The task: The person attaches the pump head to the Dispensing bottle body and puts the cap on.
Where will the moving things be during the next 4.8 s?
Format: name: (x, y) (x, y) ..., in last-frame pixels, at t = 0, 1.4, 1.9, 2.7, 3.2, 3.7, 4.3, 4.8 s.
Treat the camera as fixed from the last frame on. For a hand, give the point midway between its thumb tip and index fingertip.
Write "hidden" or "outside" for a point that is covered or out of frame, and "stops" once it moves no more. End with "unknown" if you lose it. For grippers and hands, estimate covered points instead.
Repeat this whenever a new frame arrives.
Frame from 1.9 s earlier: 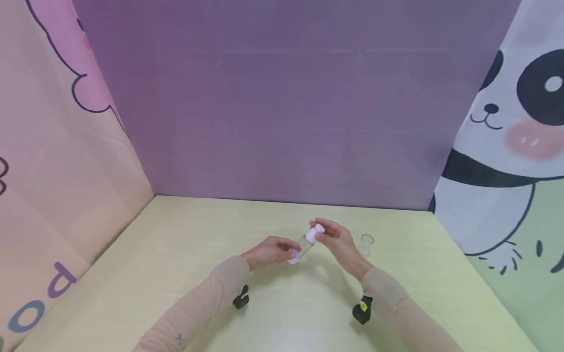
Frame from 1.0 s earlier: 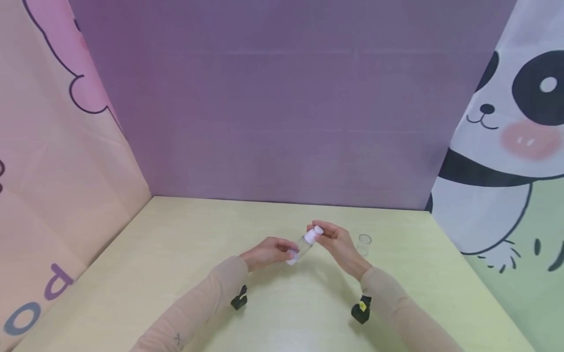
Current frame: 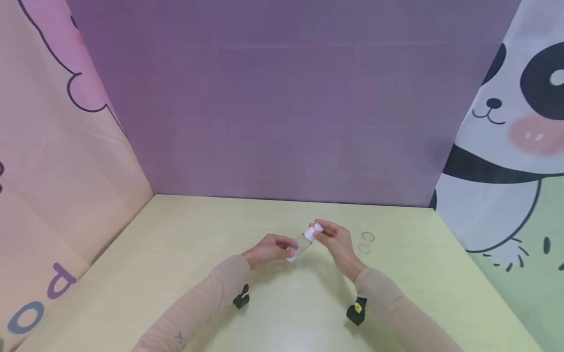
white pump head: (313, 232) (315, 237) (316, 235) (305, 227) (303, 229) stops
right hand: (316, 227) (317, 232) (319, 232) (371, 225) (370, 242) (368, 244) (369, 242) (371, 232)

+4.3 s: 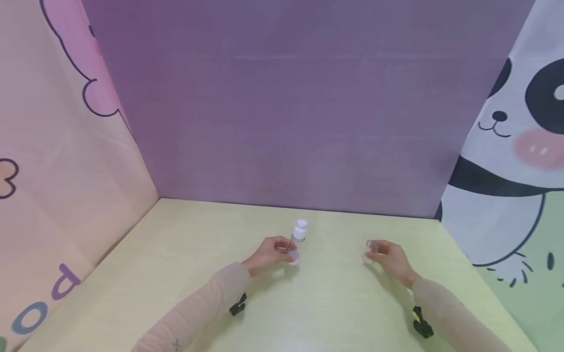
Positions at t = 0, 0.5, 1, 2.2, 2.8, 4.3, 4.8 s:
clear dispensing bottle body with white base: (295, 250) (295, 252) (297, 252) (314, 254) (318, 251) (319, 248) (320, 241)
white pump head: (300, 230) (301, 231) (302, 232) (320, 233) (323, 232) (324, 227) (326, 222)
clear plastic cap: (370, 250) (372, 242) (366, 235) (351, 218) (333, 213) (325, 223) (326, 220)
left hand: (297, 251) (297, 252) (298, 252) (315, 255) (319, 252) (320, 247) (322, 241)
right hand: (369, 248) (371, 237) (363, 232) (350, 213) (333, 208) (326, 222) (326, 219)

